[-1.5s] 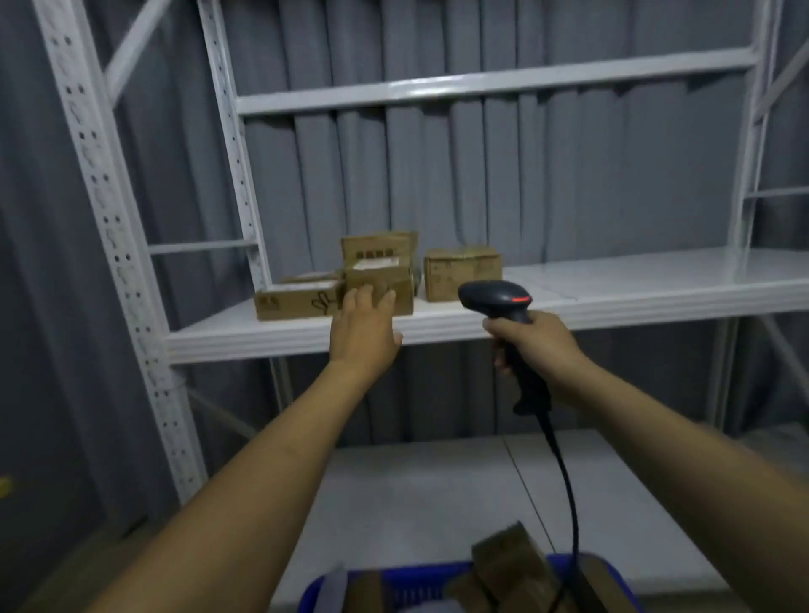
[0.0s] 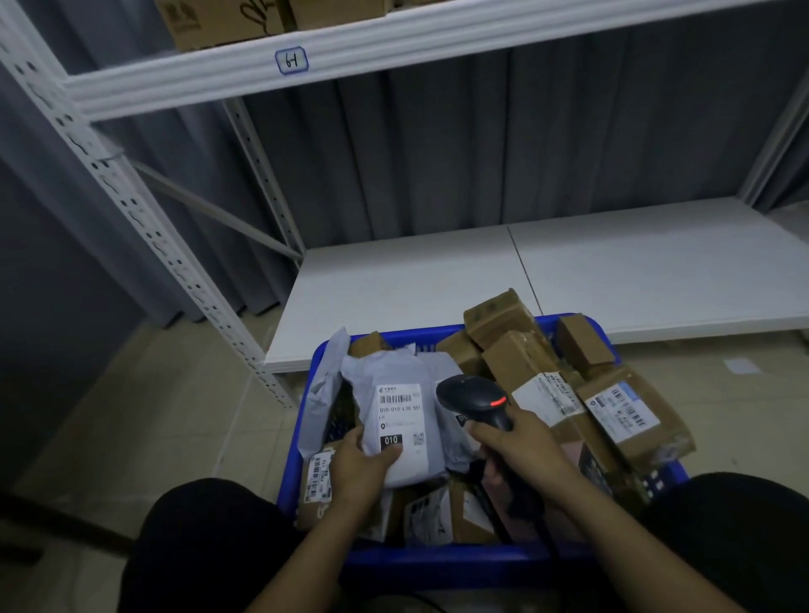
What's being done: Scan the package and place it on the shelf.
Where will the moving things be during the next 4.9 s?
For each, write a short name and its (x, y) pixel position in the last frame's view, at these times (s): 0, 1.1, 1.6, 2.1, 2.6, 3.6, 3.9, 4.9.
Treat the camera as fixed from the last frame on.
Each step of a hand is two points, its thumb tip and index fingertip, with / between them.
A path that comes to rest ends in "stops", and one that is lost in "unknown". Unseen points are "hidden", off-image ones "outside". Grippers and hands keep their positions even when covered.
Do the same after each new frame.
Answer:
black handheld barcode scanner: (490, 422) (493, 370) (598, 149) outside (617, 160) (663, 83) outside (609, 175)
grey plastic mailer bag: (397, 411) (364, 344) (438, 99) outside (450, 322) (508, 69) outside outside
left hand: (399, 450)/(373, 428) (361, 384)/(337, 367) (395, 103)/(371, 72) outside (464, 228)/(468, 219) (493, 118)/(493, 31) outside (465, 203)/(456, 159)
right hand: (475, 430)/(480, 439) (466, 380)/(479, 395) (542, 165)/(545, 156) outside (584, 154)/(579, 168) (627, 80)/(618, 98) outside (572, 179)/(573, 199)

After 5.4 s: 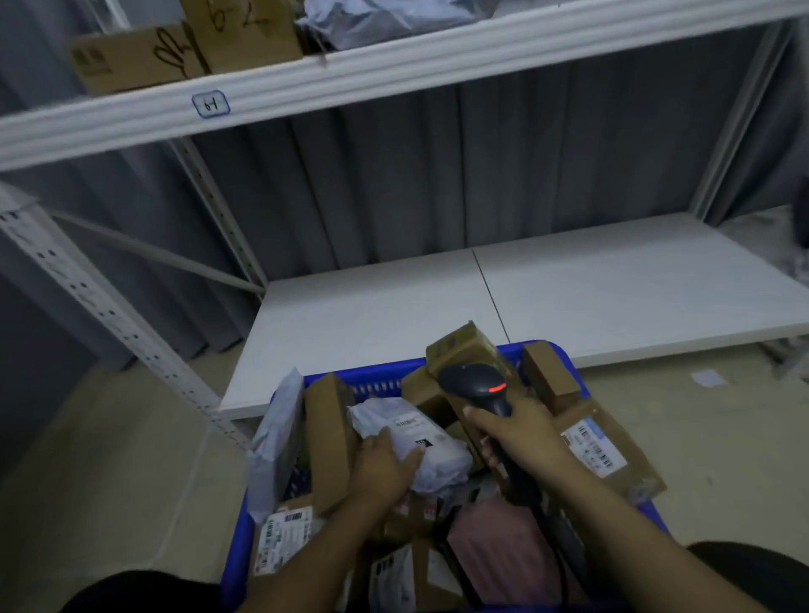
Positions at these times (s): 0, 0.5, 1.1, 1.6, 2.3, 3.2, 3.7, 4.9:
black handheld barcode scanner: (489, 407) (478, 403) (468, 428) (477, 425) (546, 254) (561, 2) outside (588, 366)
grey plastic mailer bag: (411, 441) (393, 419) (331, 405) (336, 394) (441, 286) (405, 50) outside outside
long narrow cardboard box with white label: (498, 420) (498, 420) (498, 420) (498, 420) (498, 420) hidden hidden (518, 438)
left hand: (428, 444)/(387, 431) (399, 452)/(363, 428) (335, 451)/(310, 431) (336, 436)/(314, 415) (391, 276)/(398, 251) (359, 119)/(358, 10) outside (482, 396)/(483, 365)
right hand: (467, 412)/(480, 427) (456, 408)/(466, 424) (448, 439)/(465, 465) (456, 432)/(470, 464) (513, 231)/(482, 244) outside/(496, 7) outside (561, 369)/(568, 383)

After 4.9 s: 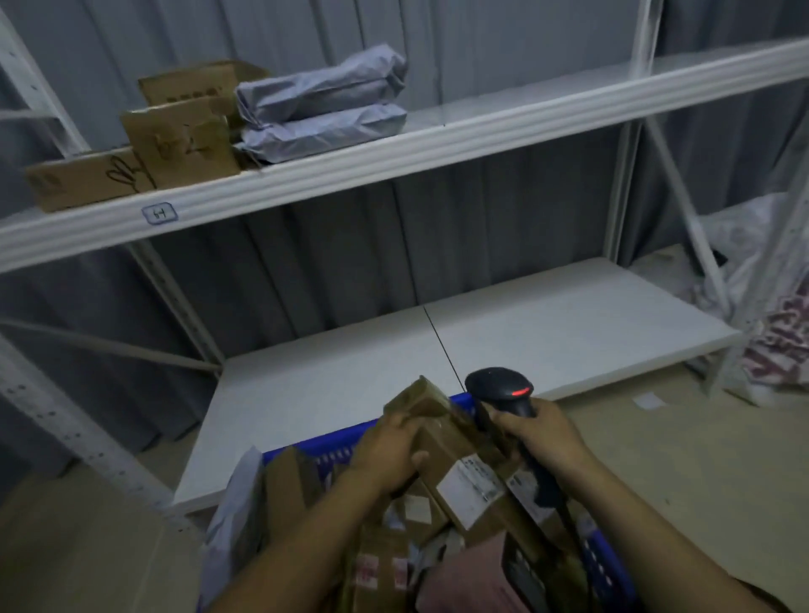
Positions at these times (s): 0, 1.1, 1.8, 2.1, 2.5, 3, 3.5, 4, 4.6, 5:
black handheld barcode scanner: (513, 407) (457, 428) (421, 470) (421, 470) (421, 454) (497, 349) (589, 119) (554, 76) (570, 85) (582, 99)
long narrow cardboard box with white label: (465, 484) (371, 432) (303, 473) (304, 480) (314, 453) (423, 323) (486, 92) (460, 70) (432, 77) (431, 106)
left hand: (432, 448)/(431, 418) (339, 404)/(287, 398) (282, 505)/(279, 465) (285, 513)/(279, 472) (293, 486)/(284, 450) (394, 337)/(386, 310) (528, 209)/(472, 71) (499, 94)/(452, 50) (478, 127)/(462, 73) (474, 124)/(448, 73)
right hand: (491, 413)/(500, 424) (434, 425)/(433, 443) (413, 493)/(416, 476) (416, 492)/(420, 479) (409, 479)/(411, 466) (460, 351)/(464, 334) (545, 127)/(546, 110) (527, 70)/(519, 80) (543, 88)/(539, 101) (550, 107)/(552, 124)

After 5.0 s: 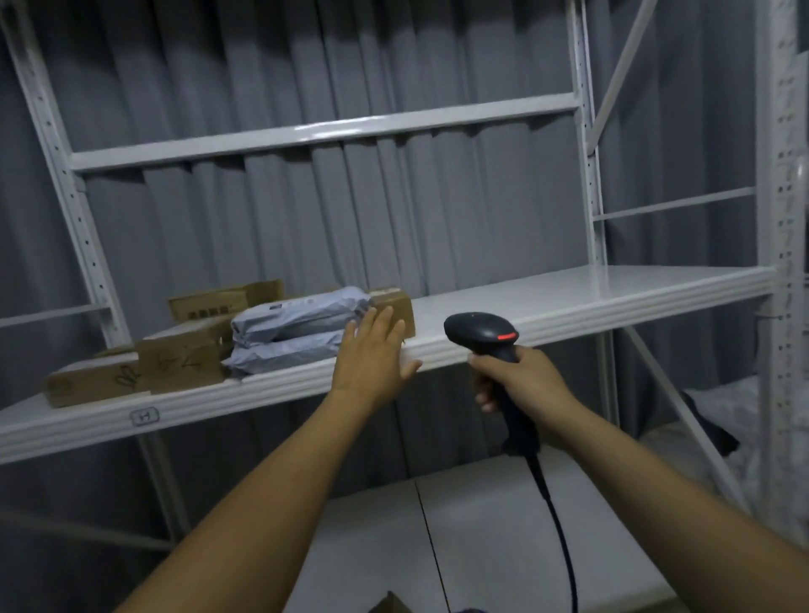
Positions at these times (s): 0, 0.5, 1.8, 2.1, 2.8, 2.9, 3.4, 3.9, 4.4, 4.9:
black handheld barcode scanner: (496, 356) outside outside outside outside outside outside outside outside (291, 581)
taped cardboard box with yellowish label: (389, 604) (389, 604) outside outside outside outside outside outside outside (166, 588)
left hand: (420, 357)/(400, 315) outside/(406, 608) outside outside outside outside outside outside outside (78, 611)/(98, 576)
right hand: (470, 361)/(474, 373) outside outside outside outside outside outside outside outside (258, 579)/(268, 560)

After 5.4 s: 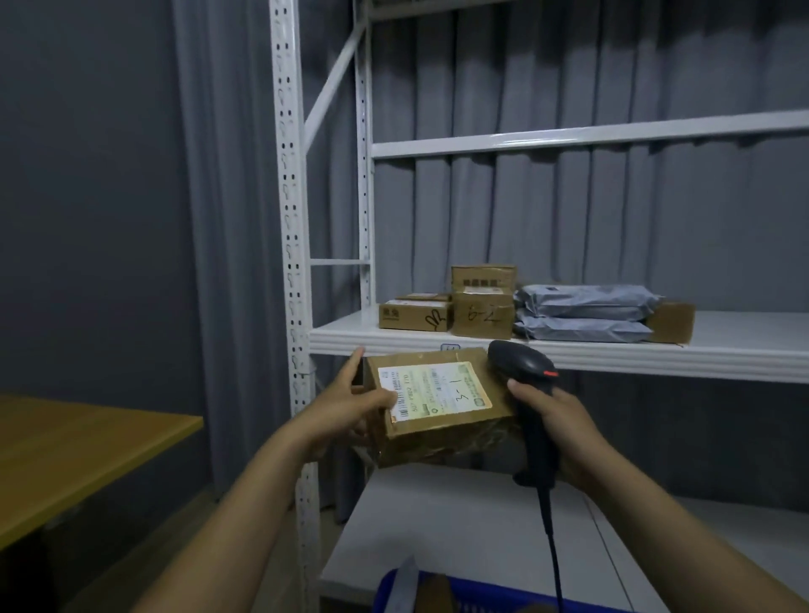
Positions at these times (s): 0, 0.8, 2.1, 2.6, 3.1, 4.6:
black handheld barcode scanner: (531, 392) (448, 341) (501, 277) (505, 274) (516, 273) outside
taped cardboard box with yellowish label: (437, 402) (375, 367) (420, 281) (434, 279) (434, 277) hidden
left hand: (397, 397)/(370, 345) (347, 361)/(337, 337) (431, 286)/(416, 261) (441, 287)/(426, 257) (449, 288)/(434, 271) outside
right hand: (507, 386)/(504, 388) (431, 332)/(431, 334) (484, 275)/(487, 282) (488, 276)/(490, 281) (497, 272)/(498, 284) outside

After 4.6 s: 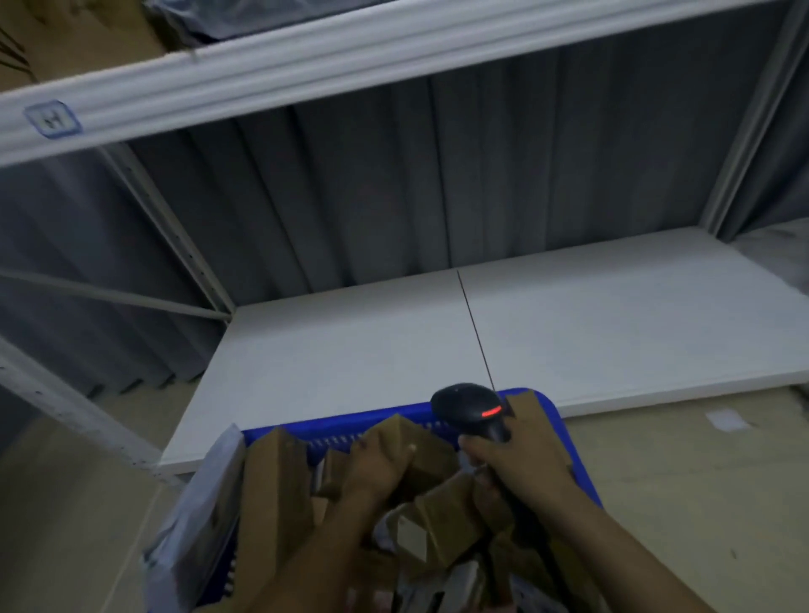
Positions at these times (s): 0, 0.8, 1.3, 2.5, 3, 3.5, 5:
black handheld barcode scanner: (484, 425) (499, 418) (465, 453) (403, 502) (252, 428) outside outside
cardboard box with handwriting on white label: (411, 455) (391, 435) (346, 464) (277, 458) (176, 390) outside outside
left hand: (411, 442)/(389, 436) (348, 487)/(308, 427) (302, 509)/(250, 442) (206, 532)/(147, 469) outside outside outside
right hand: (462, 436)/(474, 444) (475, 409)/(472, 421) (436, 457)/(437, 461) (372, 529)/(384, 541) (120, 461)/(233, 397) outside outside

